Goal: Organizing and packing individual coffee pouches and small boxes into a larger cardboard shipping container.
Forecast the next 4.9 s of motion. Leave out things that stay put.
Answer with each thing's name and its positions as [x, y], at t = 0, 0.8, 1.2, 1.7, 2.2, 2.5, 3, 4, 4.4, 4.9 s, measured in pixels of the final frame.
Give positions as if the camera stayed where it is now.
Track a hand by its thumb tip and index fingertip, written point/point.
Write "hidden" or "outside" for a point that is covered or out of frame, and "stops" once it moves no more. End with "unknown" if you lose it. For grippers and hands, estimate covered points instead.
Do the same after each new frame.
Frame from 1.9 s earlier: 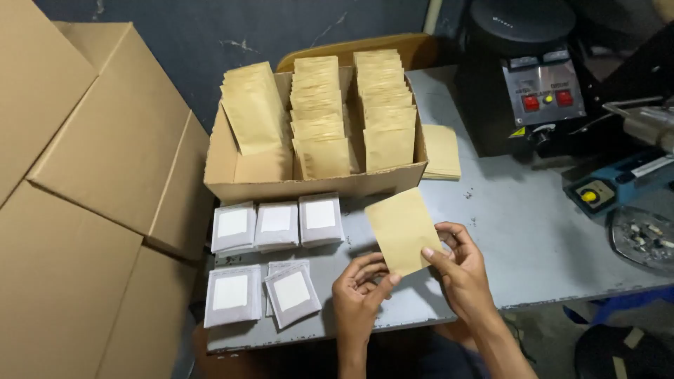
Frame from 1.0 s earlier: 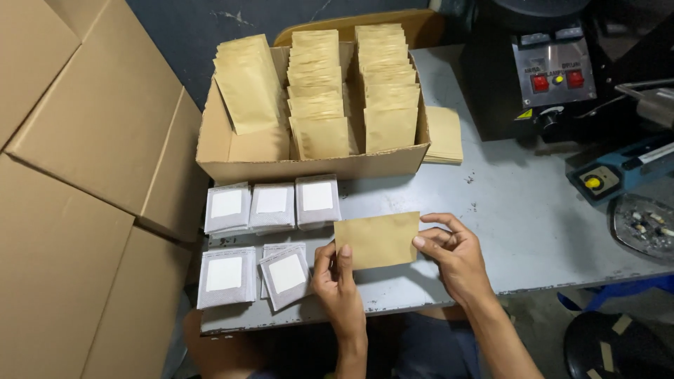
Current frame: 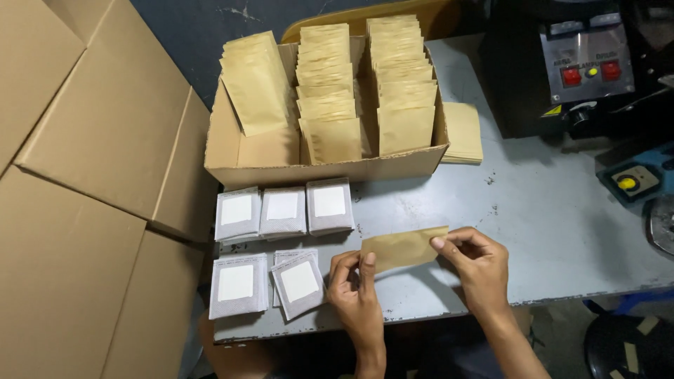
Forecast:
kraft paper pouch: [404, 248] [403, 257] [409, 260] [436, 245] [452, 246] [389, 293] [241, 318] [231, 306] [287, 267] [296, 265]
white drip coffee sachet: [299, 284] [299, 284] [299, 284] [299, 284] [299, 284] [299, 284] [319, 268] [359, 235] [403, 260] [382, 262]
left hand: [368, 255]/[371, 259] [361, 260]/[365, 254] [365, 258]/[368, 251] [388, 265]/[379, 249] [407, 326]/[352, 248] [411, 328]/[332, 256] [266, 342]/[190, 304] [247, 320]/[179, 292] [283, 271]/[265, 246] [304, 267]/[251, 252]
right hand: [435, 242]/[440, 243] [433, 261]/[415, 251] [447, 252]/[426, 261] [489, 232]/[459, 234] [488, 302]/[488, 282] [430, 366]/[407, 305] [360, 310]/[358, 302] [380, 243]/[363, 231] [395, 280]/[403, 273] [371, 277]/[375, 271]

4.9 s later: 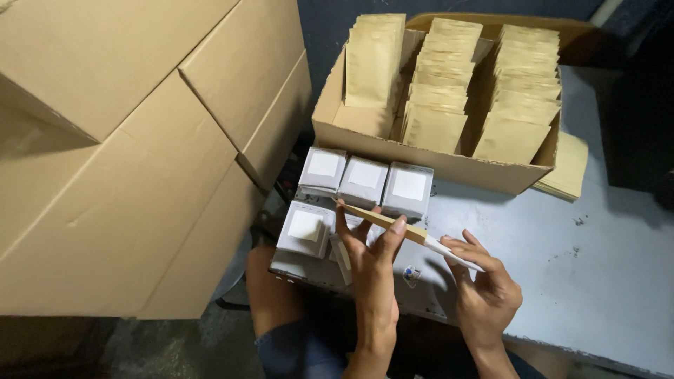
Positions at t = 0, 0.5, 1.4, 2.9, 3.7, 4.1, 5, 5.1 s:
kraft paper pouch: [383, 222] [403, 234] [447, 250] [443, 230] [468, 192] [401, 69] [358, 59] [358, 60]
bunch of kraft paper pouches: [371, 74] [371, 74] [371, 74] [371, 74] [371, 74] [371, 74] [342, 107] [341, 106]
left hand: [399, 224]/[342, 200] [417, 238]/[356, 206] [409, 248]/[410, 223] [422, 255]/[416, 241] [395, 247]/[396, 208] [361, 45]/[364, 29] [342, 78]/[339, 93] [339, 73]/[338, 84]
right hand: [447, 258]/[456, 253] [442, 253]/[463, 247] [458, 261]/[460, 257] [451, 267]/[445, 242] [488, 172]/[534, 204] [406, 60]/[429, 55] [369, 58]/[364, 40] [369, 61]/[364, 41]

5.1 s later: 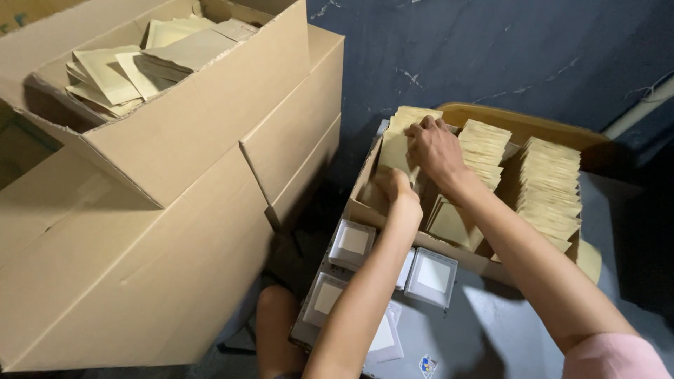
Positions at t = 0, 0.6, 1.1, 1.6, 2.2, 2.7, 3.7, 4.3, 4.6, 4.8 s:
kraft paper pouch: [400, 147] [401, 147] [397, 144] [413, 141] stops
kraft paper pouch: [590, 261] [590, 261] [590, 261] [590, 261] [590, 261] [579, 259] [481, 330] [471, 362] [470, 373] [472, 377]
bunch of kraft paper pouches: [381, 189] [385, 182] [381, 183] [383, 188] [402, 188] stops
left hand: [387, 167]/[382, 171] [400, 157]/[392, 157] [394, 164]/[384, 162] [412, 173]/[409, 159] [466, 338]/[476, 331] [482, 372]/[494, 369] [491, 364]/[481, 343] outside/[469, 341] [455, 354]/[469, 351] [477, 361]/[453, 310]
right hand: [412, 154]/[410, 137] [414, 150]/[413, 136] [408, 150]/[413, 125] [556, 145]/[545, 134] [634, 302]/[643, 289] [576, 299]/[579, 287] outside/[565, 360] outside/[504, 363] outside outside

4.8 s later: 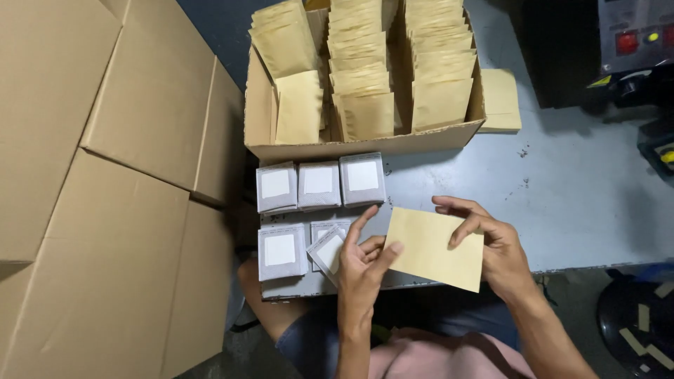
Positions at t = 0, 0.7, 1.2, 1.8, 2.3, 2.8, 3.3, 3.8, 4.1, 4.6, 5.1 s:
kraft paper pouch: [435, 247] [396, 238] [396, 237] [415, 240] [419, 252] [441, 241] [436, 235] [351, 234] [247, 259] [239, 270] [298, 245]
white drip coffee sachet: [327, 253] [327, 253] [327, 253] [327, 253] [327, 253] [327, 253] [327, 253] [327, 253] [331, 260] [337, 255] [397, 234]
left hand: [401, 244]/[376, 206] [366, 235]/[362, 248] [367, 238]/[362, 246] [380, 245]/[375, 249] [381, 252]/[384, 246] [404, 264]/[394, 241] [386, 239]/[384, 227] [360, 255]/[306, 209] [255, 269]/[201, 251] [241, 283]/[192, 265] [286, 258]/[259, 236]
right hand: [448, 241]/[452, 249] [440, 246]/[456, 226] [438, 243]/[434, 234] [443, 244]/[440, 241] [453, 249]/[431, 243] [479, 227]/[454, 224] [469, 231]/[450, 226] [404, 292]/[385, 258] [347, 275]/[358, 251] [347, 276]/[352, 232] [397, 249]/[405, 240]

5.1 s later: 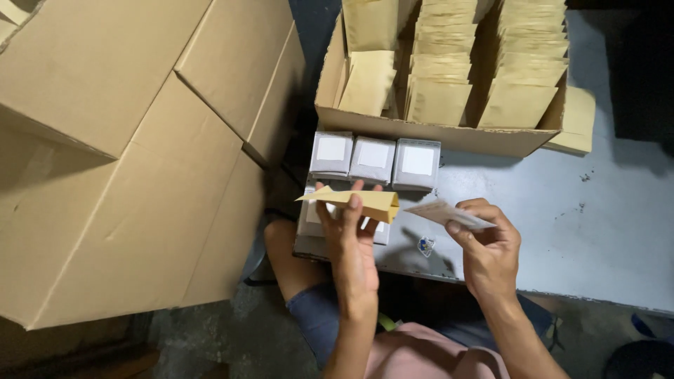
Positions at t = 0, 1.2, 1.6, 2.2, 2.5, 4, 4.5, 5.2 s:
kraft paper pouch: [353, 201] [400, 202] [417, 207] [435, 224] [441, 222] [362, 19] stops
left hand: [354, 201]/[322, 183] [404, 196]/[359, 181] [402, 196]/[398, 195] [419, 201]/[427, 214] [430, 197]/[424, 223] [355, 76]/[355, 78] [364, 84]/[348, 70] [374, 80]/[354, 69]
right hand: [451, 225]/[462, 218] [440, 228]/[453, 200] [432, 233]/[451, 202] [449, 252]/[440, 235] [455, 248]/[447, 226] [378, 13]/outside [377, 42]/[373, 34] [407, 30]/outside

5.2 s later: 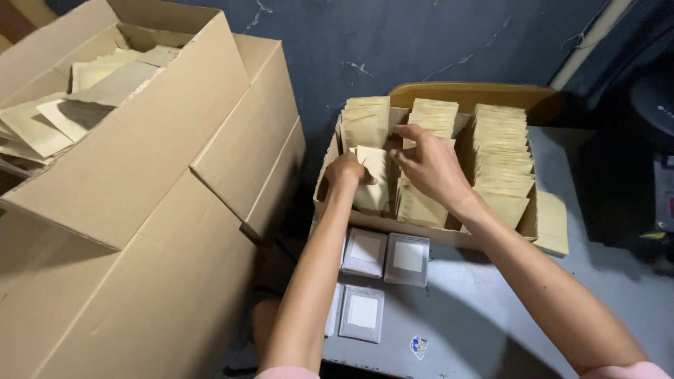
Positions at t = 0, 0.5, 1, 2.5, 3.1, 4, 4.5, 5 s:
bunch of kraft paper pouches: [371, 179] [370, 169] [363, 148] [363, 142] [363, 144] [362, 142] [364, 141] [354, 144]
left hand: [368, 179]/[350, 167] [364, 153]/[355, 155] [344, 128]/[344, 140] [355, 126]/[356, 125] [347, 132]/[350, 113] [344, 140]/[350, 114] [351, 140]/[351, 110] [336, 131]/[332, 103]
right hand: [396, 154]/[395, 128] [376, 186]/[373, 156] [372, 144]/[376, 143] [367, 119]/[368, 115] [384, 121]/[384, 111] [359, 176]/[358, 170] [354, 176]/[361, 163] [370, 162]/[358, 155]

